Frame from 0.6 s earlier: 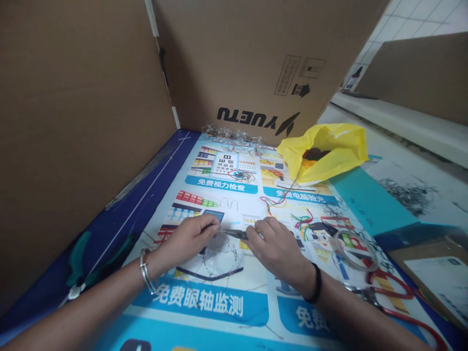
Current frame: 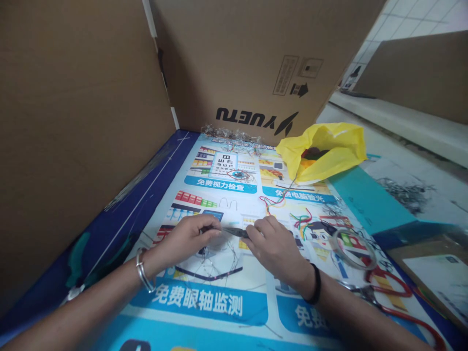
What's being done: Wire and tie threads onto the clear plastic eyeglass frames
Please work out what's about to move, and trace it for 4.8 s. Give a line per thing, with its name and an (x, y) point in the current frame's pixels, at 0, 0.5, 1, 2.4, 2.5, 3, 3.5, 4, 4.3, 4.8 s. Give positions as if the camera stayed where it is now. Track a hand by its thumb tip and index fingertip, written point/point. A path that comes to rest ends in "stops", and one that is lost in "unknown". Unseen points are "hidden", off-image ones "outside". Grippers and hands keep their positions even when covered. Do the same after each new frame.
right hand: (245, 239)/(251, 237) (247, 239)/(250, 234) (244, 242)/(245, 236) (242, 243)/(246, 238) (242, 243)/(245, 238) (243, 244)/(246, 240) (242, 244)/(246, 241) stops

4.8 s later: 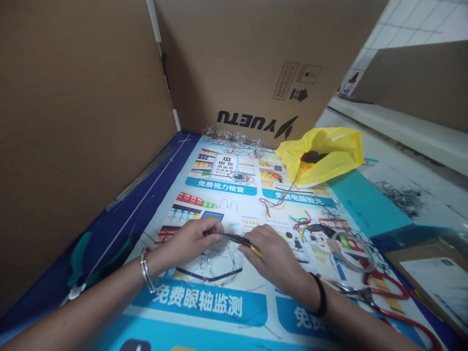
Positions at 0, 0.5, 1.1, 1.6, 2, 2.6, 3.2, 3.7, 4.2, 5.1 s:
left hand: (218, 236)/(220, 239) (217, 239)/(219, 244) (217, 239)/(218, 246) (216, 237)/(219, 247) (216, 237)/(218, 246) (217, 235)/(220, 244) (217, 238)/(226, 244) (217, 240)/(218, 248) (215, 235)/(217, 246) (216, 236)/(215, 245)
right hand: (242, 247)/(245, 245) (243, 246)/(246, 244) (242, 247)/(245, 245) (244, 246)/(247, 240) (249, 240)/(244, 235) (251, 244)/(247, 239) (250, 238)/(244, 233) (248, 239)/(241, 233) (248, 236)/(243, 232) (244, 241)/(245, 237)

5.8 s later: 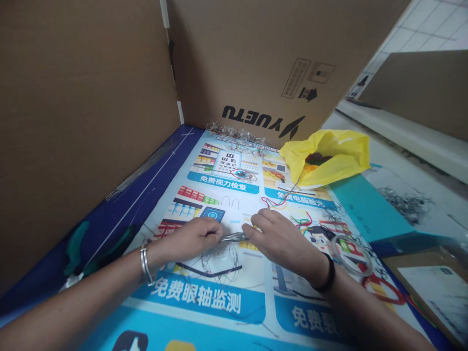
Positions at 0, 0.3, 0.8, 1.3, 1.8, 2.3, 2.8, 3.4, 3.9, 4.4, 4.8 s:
yellow-handled needle-nose pliers: (243, 236) (243, 236) (243, 235) (244, 233) (244, 232) (244, 231) (245, 231) (251, 227) stops
clear beaded wire frame: (219, 256) (219, 256) (220, 255) (222, 253) (222, 251) stops
left hand: (218, 236)/(215, 246) (218, 235)/(217, 245) (216, 235)/(219, 244) (216, 235)/(218, 241) (218, 233)/(218, 238) (218, 232)/(217, 238) (218, 232)/(217, 238) (214, 228)/(215, 234) stops
right hand: (251, 234)/(249, 233) (251, 234)/(248, 231) (251, 234)/(249, 233) (251, 235)/(251, 235) (251, 234)/(249, 231) (254, 231)/(251, 233) (252, 233)/(251, 235) (255, 232)/(255, 230) (261, 225)/(257, 224) (259, 226)/(256, 229) (260, 226)/(256, 228)

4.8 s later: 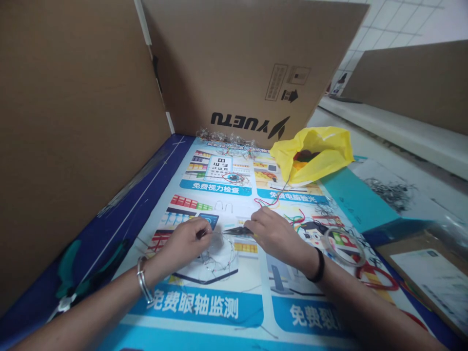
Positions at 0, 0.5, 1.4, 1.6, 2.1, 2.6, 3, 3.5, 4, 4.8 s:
yellow-handled needle-nose pliers: (244, 231) (244, 232) (244, 230) (245, 230) (245, 230) (250, 240) (249, 236) (246, 238) stops
clear beaded wire frame: (216, 253) (216, 253) (217, 254) (218, 254) (218, 253) (225, 255) stops
left hand: (209, 235)/(208, 242) (208, 235)/(209, 241) (210, 237)/(212, 242) (215, 239)/(217, 229) (225, 228)/(222, 235) (216, 225)/(217, 231) (218, 225)/(220, 230) (221, 231)/(223, 238) (220, 227)/(220, 233) (216, 230)/(216, 235)
right hand: (253, 228)/(250, 230) (252, 228)/(250, 232) (253, 229)/(248, 226) (254, 228)/(248, 225) (253, 228)/(249, 225) (247, 251)/(256, 243) (250, 245)/(256, 241) (248, 246)/(254, 242) (248, 243)/(256, 241) (249, 244)/(253, 244)

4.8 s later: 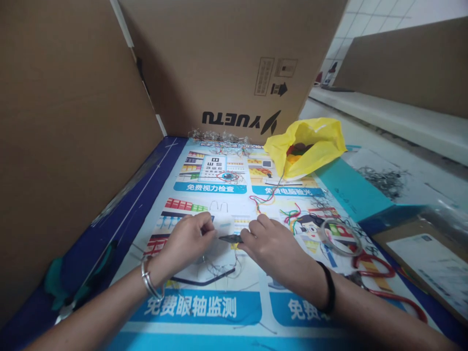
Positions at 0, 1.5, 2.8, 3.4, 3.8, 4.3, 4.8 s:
left hand: (210, 231)/(210, 237) (216, 231)/(218, 234) (215, 234)/(223, 238) (219, 231)/(223, 233) (219, 229)/(222, 229) stops

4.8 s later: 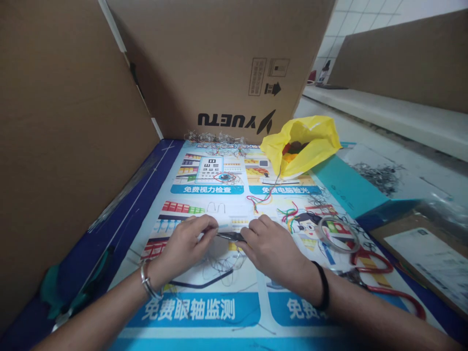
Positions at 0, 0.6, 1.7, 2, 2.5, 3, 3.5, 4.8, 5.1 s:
left hand: (215, 230)/(218, 231) (213, 229)/(216, 231) (213, 228)/(215, 230) (213, 229)/(216, 231) (212, 230)/(217, 231) (212, 228)/(216, 228) (211, 220)/(214, 226) stops

